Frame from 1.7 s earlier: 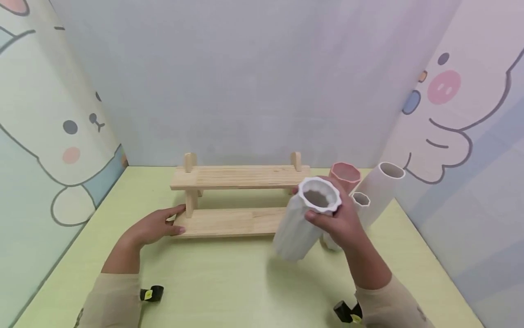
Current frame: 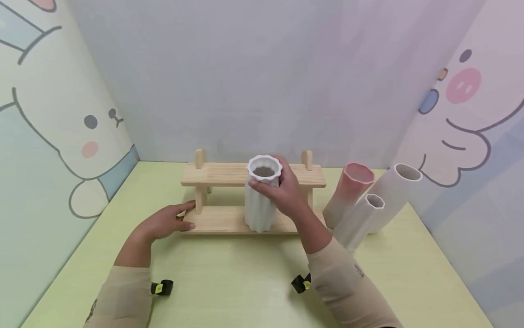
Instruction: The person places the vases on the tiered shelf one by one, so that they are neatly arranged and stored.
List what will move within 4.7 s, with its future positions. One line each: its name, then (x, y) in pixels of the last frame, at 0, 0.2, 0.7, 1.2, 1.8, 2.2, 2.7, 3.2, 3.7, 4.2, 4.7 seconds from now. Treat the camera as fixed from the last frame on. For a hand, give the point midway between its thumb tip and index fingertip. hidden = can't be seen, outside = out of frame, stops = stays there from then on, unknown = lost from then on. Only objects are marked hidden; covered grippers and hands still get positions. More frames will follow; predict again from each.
white ribbed vase with scalloped rim: (262, 197) (253, 196) (230, 193) (217, 192) (213, 191) stops
right hand: (256, 171) (245, 170) (219, 169) (204, 165) (202, 166) (200, 167) (199, 167) (198, 167) (203, 165) (307, 176) (377, 191)

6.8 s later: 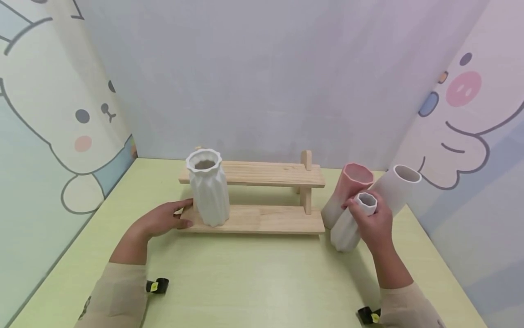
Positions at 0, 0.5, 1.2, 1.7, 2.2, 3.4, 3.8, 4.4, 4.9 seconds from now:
slim white faceted vase: (350, 224) (355, 223) (348, 227) (336, 221) (329, 211) (307, 198) stops
right hand: (357, 201) (365, 199) (357, 206) (341, 198) (331, 187) (307, 172) stops

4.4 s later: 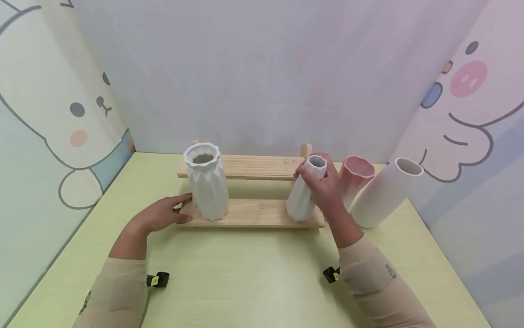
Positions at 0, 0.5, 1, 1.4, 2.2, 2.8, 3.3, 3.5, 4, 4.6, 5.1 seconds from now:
tall smooth white vase: (386, 193) (386, 193) (386, 193) (386, 193) (386, 193) (389, 195) (388, 198) (388, 198) (388, 198) (391, 200) (394, 205)
right hand: (304, 164) (305, 164) (309, 160) (362, 155) (418, 159) (404, 165) (406, 165) (406, 165) (407, 166) (411, 170) (417, 176)

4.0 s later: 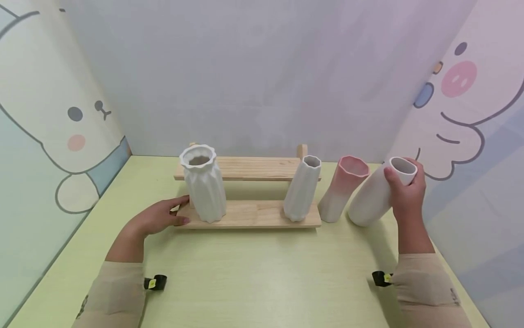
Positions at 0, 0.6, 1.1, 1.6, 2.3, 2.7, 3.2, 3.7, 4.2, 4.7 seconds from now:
tall smooth white vase: (377, 194) (380, 196) (383, 199) (392, 200) (362, 208) (322, 213) (283, 208) (266, 183) (256, 158) (246, 134)
right hand: (400, 164) (405, 169) (410, 174) (417, 169) (381, 167) (330, 175) (285, 173) (267, 143) (253, 112) (241, 87)

